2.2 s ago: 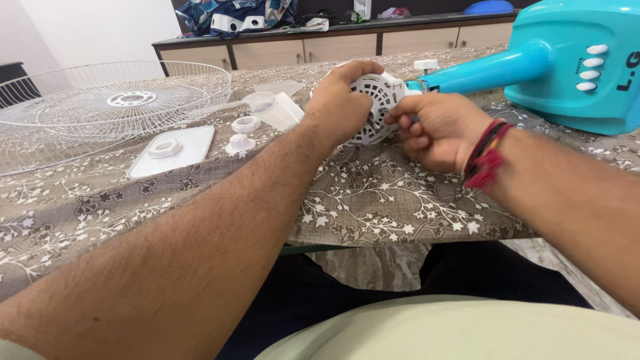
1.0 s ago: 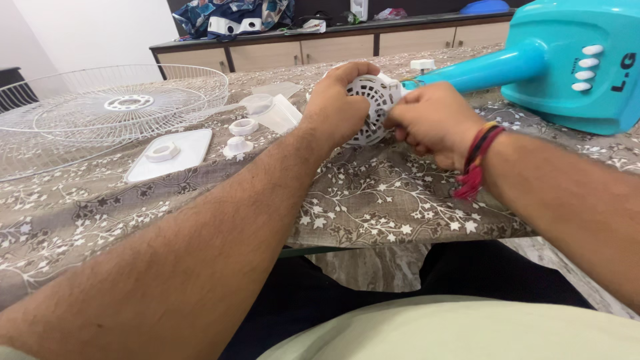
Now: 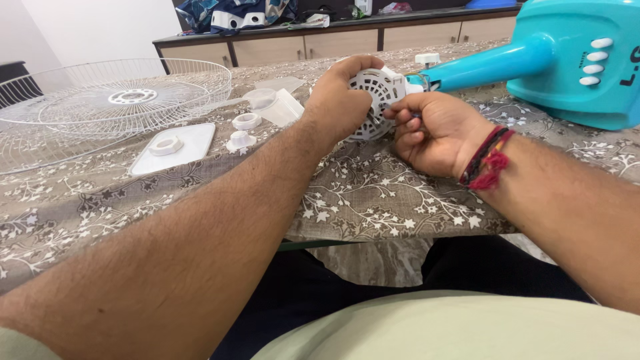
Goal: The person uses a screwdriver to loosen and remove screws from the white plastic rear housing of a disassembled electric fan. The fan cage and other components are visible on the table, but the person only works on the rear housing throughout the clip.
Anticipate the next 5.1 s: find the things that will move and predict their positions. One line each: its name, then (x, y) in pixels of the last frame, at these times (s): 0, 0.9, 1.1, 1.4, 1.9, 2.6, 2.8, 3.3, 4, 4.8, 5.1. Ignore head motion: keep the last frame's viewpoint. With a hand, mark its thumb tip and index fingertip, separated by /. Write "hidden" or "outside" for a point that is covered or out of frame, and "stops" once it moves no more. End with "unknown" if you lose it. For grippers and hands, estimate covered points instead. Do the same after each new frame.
small blue screwdriver: (412, 114) hidden hidden hidden (409, 115) hidden hidden hidden hidden (391, 111) (396, 114)
left hand: (360, 106)/(380, 67) (361, 107)/(383, 69) (360, 107)/(382, 68) (360, 107)/(382, 70) (360, 106)/(380, 66) (361, 105)/(382, 66) (361, 105)/(382, 67) (360, 108)/(382, 69) (356, 105)/(379, 69) (361, 95)/(360, 60) (359, 93)/(360, 62)

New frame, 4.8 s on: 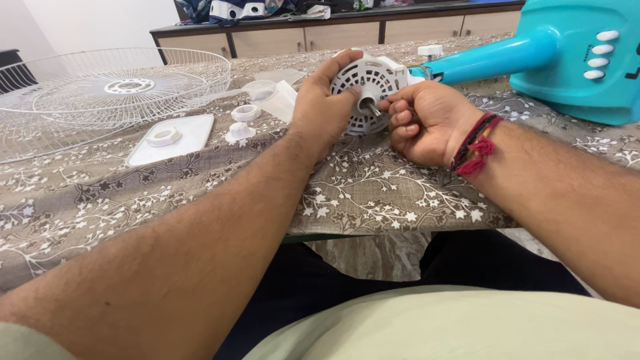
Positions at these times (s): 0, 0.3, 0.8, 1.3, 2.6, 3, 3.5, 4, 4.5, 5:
small blue screwdriver: (392, 105) (397, 107) (406, 111) hidden (398, 116) (398, 118) (394, 112) (399, 104) (405, 96) (391, 113)
right hand: (392, 100)/(390, 102) (392, 105)/(396, 112) (387, 99)/(386, 106) (392, 104)/(396, 111) (388, 106)/(388, 116) (388, 104)/(380, 111) (387, 100)/(387, 106) (394, 107)/(396, 105) (410, 95)/(399, 100) (397, 112)/(385, 110)

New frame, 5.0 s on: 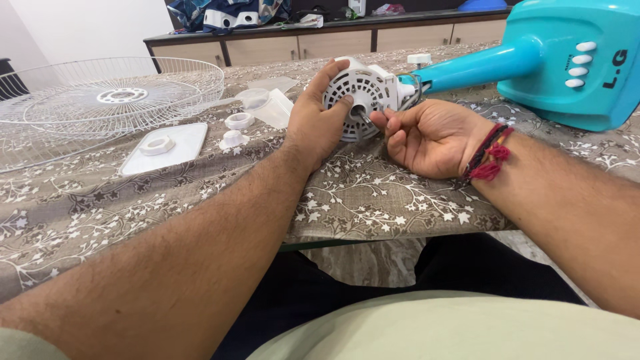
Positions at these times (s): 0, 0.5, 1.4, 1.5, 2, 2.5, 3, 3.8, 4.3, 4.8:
small blue screwdriver: (384, 119) (384, 130) (395, 119) (394, 118) (393, 109) (391, 98) (404, 129) (396, 113) hidden hidden
right hand: (390, 118)/(378, 116) (380, 115)/(374, 123) (379, 110)/(381, 113) (377, 109)/(378, 113) (382, 103)/(394, 119) (397, 101)/(384, 106) (389, 110)/(380, 118) (381, 104)/(382, 112) (380, 113)/(378, 125) (385, 105)/(379, 104)

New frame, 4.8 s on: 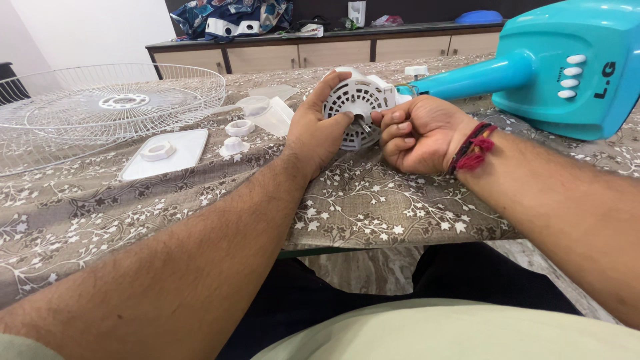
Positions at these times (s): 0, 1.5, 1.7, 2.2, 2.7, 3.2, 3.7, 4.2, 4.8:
small blue screwdriver: hidden hidden hidden hidden (392, 116) (385, 136) stops
right hand: (383, 115)/(378, 114) (382, 115)/(401, 117) (380, 118)/(387, 114) (381, 121)/(384, 118) (388, 108)/(387, 116) (382, 119)/(379, 126) (380, 120)/(378, 127) (375, 119)/(380, 120) (377, 118)/(382, 121)

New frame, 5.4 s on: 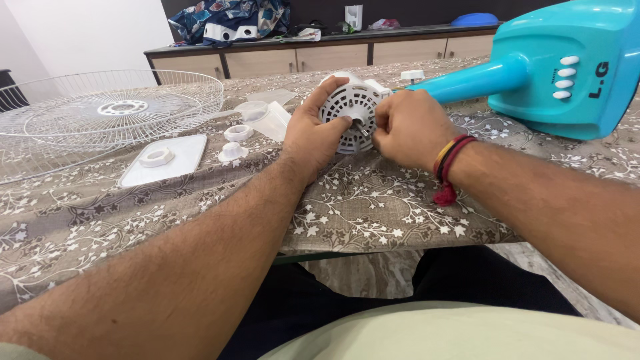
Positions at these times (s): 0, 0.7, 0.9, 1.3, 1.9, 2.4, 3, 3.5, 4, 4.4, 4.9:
small blue screwdriver: (386, 139) (390, 143) (389, 141) (388, 139) (386, 135) (391, 132) (396, 128) (394, 127) (393, 125) (397, 126) (384, 141)
left hand: (349, 122)/(347, 81) (351, 123)/(347, 81) (349, 123)/(346, 82) (351, 122)/(347, 81) (353, 121)/(349, 77) (351, 124)/(349, 80) (349, 126)/(345, 82) (352, 126)/(348, 82) (349, 127)/(346, 82) (359, 110)/(344, 130) (362, 124)/(361, 144)
right hand: (381, 132)/(385, 132) (377, 131)/(379, 135) (379, 133)/(380, 137) (382, 116)/(381, 119) (373, 121)/(378, 125) (381, 128)/(383, 127) (376, 117)/(380, 117) (375, 128)/(381, 135) (398, 123)/(385, 132) (400, 125)/(391, 132) (383, 128)/(376, 134)

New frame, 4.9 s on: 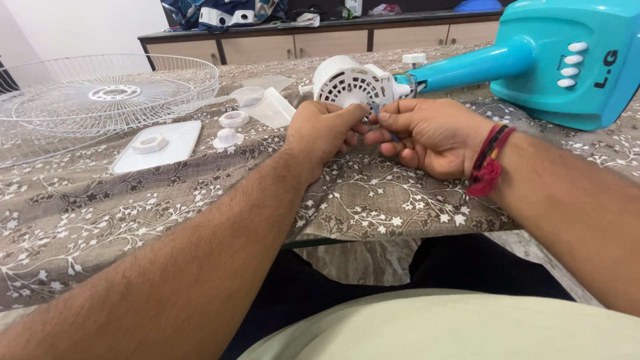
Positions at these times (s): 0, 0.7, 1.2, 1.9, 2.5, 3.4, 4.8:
small blue screwdriver: (386, 128) (373, 89) (366, 87) (379, 91) (381, 105) (356, 91) (372, 91)
left hand: (363, 109)/(361, 131) (341, 98)/(339, 88) (345, 98)/(345, 94) (356, 99)/(345, 102) (350, 96)/(339, 101) (334, 105)/(333, 80) (333, 104)/(332, 81)
right hand: (385, 113)/(378, 120) (376, 95)/(377, 93) (380, 88)/(377, 81) (386, 97)/(384, 95) (387, 110)/(384, 108) (359, 87)/(368, 84) (360, 96)/(362, 86)

